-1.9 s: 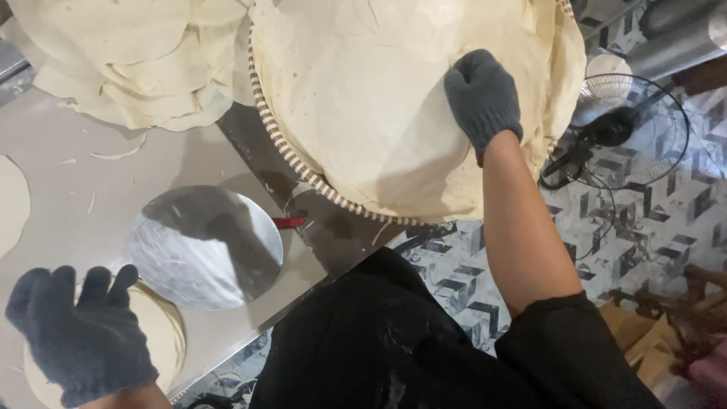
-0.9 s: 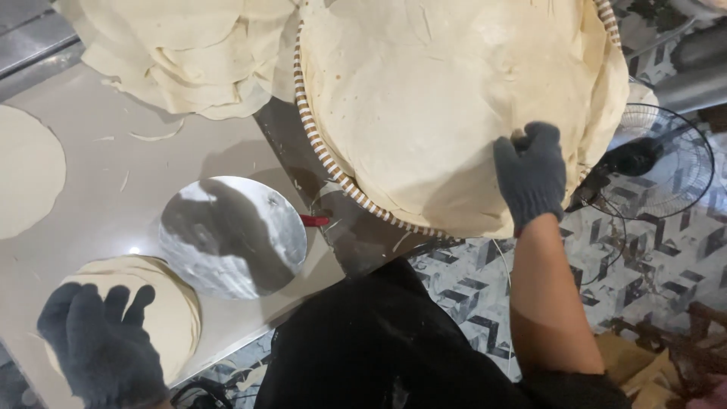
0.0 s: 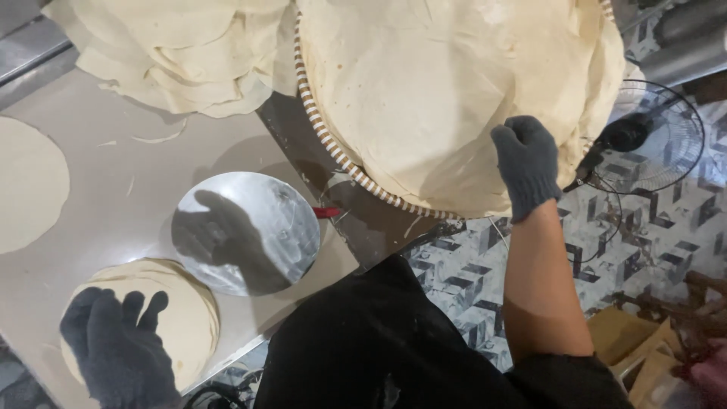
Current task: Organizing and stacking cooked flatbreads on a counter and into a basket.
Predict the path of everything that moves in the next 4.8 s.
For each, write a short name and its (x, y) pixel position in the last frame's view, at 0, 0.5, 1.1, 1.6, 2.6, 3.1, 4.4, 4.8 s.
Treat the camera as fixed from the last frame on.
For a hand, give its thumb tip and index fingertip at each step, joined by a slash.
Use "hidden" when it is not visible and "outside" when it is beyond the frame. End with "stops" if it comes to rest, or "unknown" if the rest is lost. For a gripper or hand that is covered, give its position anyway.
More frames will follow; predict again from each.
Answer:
thin round pale flatbread: hidden hidden hidden hidden (515, 105) (643, 106) (282, 266) (268, 229)
left hand: (106, 304)/(92, 295) (115, 302)/(101, 295) (119, 307)/(104, 297) (130, 296)/(118, 285) (157, 288)/(145, 275) (211, 278)/(206, 260) (247, 236)/(248, 231) (240, 233)/(242, 244)
right hand: (499, 129)/(503, 130) (512, 132)/(524, 136) (512, 136)/(521, 139) (375, 156)/(382, 139) (431, 109)/(451, 98) (700, 92)/(726, 77) (376, 201)/(374, 206) (356, 211)/(353, 209)

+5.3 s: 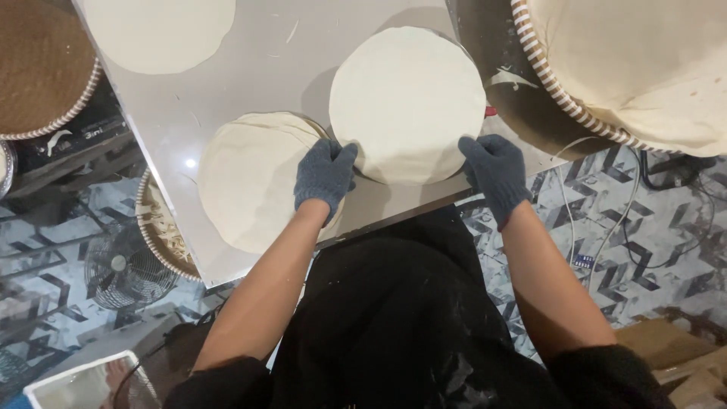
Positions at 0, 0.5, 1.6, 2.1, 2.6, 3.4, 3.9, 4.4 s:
thin round pale flatbread: (407, 106) (215, 95) outside stops
thin round pale flatbread: hidden hidden (600, 2) (600, 2) (604, 97) (608, 125) (548, 27) (429, 83)
left hand: (355, 146)/(348, 161) (189, 145)/(201, 132) outside outside (600, 205)/(611, 200) (548, 144)/(575, 135) outside (369, 99)/(363, 94)
right hand: (463, 141)/(464, 152) (363, 145)/(349, 124) (667, 130)/(664, 122) (667, 127)/(662, 121) (669, 136)/(660, 128) (681, 132)/(678, 124) (700, 95)/(592, 49) (500, 110)/(491, 119)

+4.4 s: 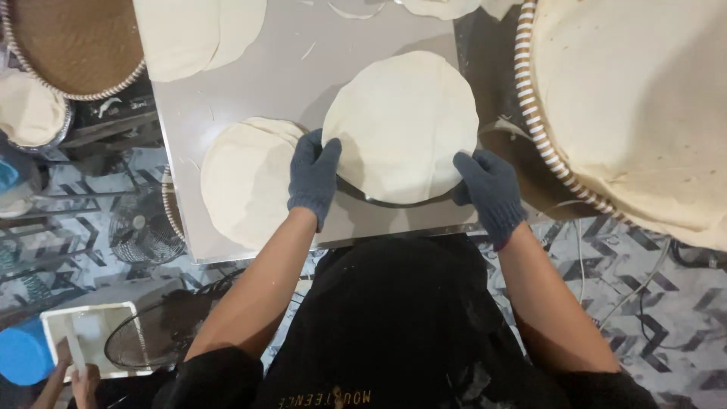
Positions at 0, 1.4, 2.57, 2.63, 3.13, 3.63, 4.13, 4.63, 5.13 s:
thin round pale flatbread: (400, 127) (205, 50) stops
round flatbread with folded edge: hidden hidden (571, 89) (576, 90) (581, 67) (592, 6) (483, 124) (425, 124) (415, 126)
left hand: (338, 143)/(334, 137) (401, 102)/(393, 97) (586, 156)/(579, 143) (614, 151)/(605, 125) unknown
right hand: (461, 157)/(455, 165) (597, 138)/(595, 135) (636, 176)/(630, 174) (623, 174)/(624, 170) (584, 174)/(608, 168) (607, 154)/(646, 131) (545, 165)/(557, 137) (468, 190)/(458, 181) (481, 154)/(487, 156)

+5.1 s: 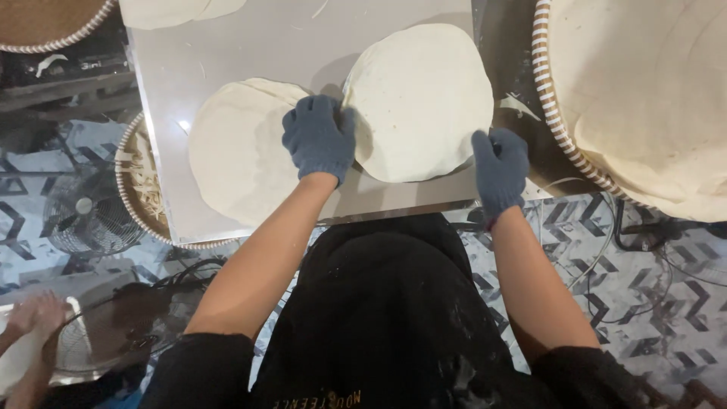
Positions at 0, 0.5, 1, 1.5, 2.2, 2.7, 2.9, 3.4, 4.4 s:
round flatbread with folded edge: (418, 102) (332, 115) (290, 132) (279, 147) stops
torn pale flatbread: hidden hidden hidden hidden (707, 166) (709, 127) (701, 121) (636, 152) (630, 179)
left hand: (356, 118)/(335, 111) (250, 78)/(247, 75) (220, 118)/(211, 124) (205, 127)/(181, 123) (531, 106)/(526, 95) (470, 107)/(465, 100) (463, 112)/(456, 101) (467, 136)/(460, 122) (621, 200)/(633, 181)
right hand: (479, 138)/(483, 141) (400, 142)/(395, 143) (355, 161)/(357, 171) (498, 168)/(494, 171) (694, 161)/(703, 164) (712, 119)/(720, 114) (696, 120)/(709, 117) (610, 204)/(606, 197) outside

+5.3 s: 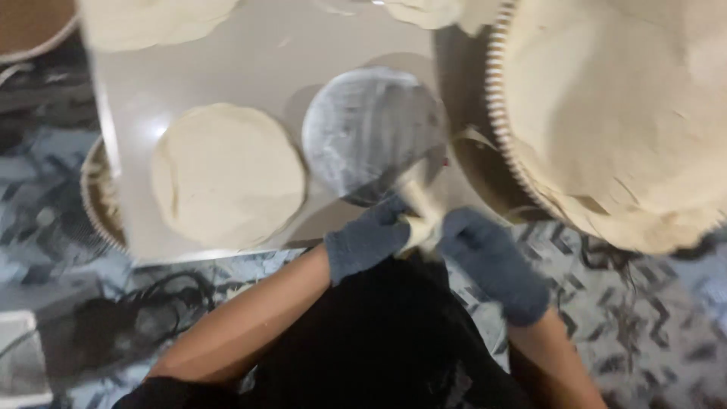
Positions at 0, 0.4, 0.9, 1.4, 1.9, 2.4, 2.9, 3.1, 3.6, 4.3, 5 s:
torn pale flatbread: (420, 216) (186, 223) (110, 180) hidden hidden hidden hidden hidden hidden hidden hidden
round flatbread with brown spots: hidden hidden hidden (534, 102) (534, 102) (526, 95) (502, 90) (489, 80) (329, 109) (316, 137) (216, 157)
left hand: (416, 231)/(424, 218) (184, 229)/(189, 212) (67, 172)/(71, 159) (140, 165)/(131, 170) (146, 158)/(125, 156) (179, 143)/(162, 131) (232, 146)/(216, 130) (315, 167)/(314, 140) (285, 131)/(288, 133) (273, 152)/(275, 164) (169, 185)/(171, 197)
right hand: (446, 245)/(449, 240) (422, 217)/(414, 214) (438, 228)/(439, 221) (572, 163)/(583, 156) (566, 151)/(572, 157) (558, 143)/(569, 140) (494, 129)/(491, 118) (463, 105)/(458, 81) (399, 138)/(395, 129) (388, 168)/(381, 168) (279, 173)/(285, 187)

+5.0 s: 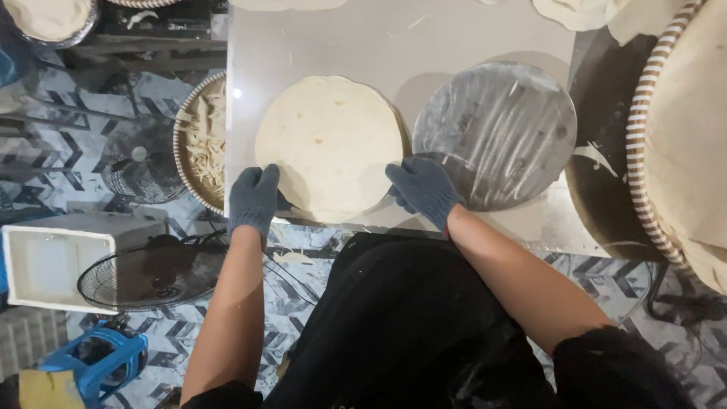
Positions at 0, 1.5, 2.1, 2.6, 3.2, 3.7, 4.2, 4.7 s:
round flatbread with brown spots: (328, 148) (224, 157) stops
thin round pale flatbread: hidden (616, 123) (654, 131) (476, 153) (402, 141) (358, 193) outside outside
left hand: (274, 166)/(274, 177) (308, 139)/(284, 119) (328, 133)/(301, 115) (408, 210)/(400, 155) (330, 159)/(334, 170) (285, 144)/(296, 130) (211, 96)/(216, 91) (204, 103)/(210, 98)
right hand: (387, 167)/(389, 183) (706, 152)/(708, 155) (690, 147)/(692, 125) (564, 118)/(563, 86) (455, 189)/(454, 197) (439, 159)/(436, 158) (483, 155)/(476, 147) (723, 161)/outside

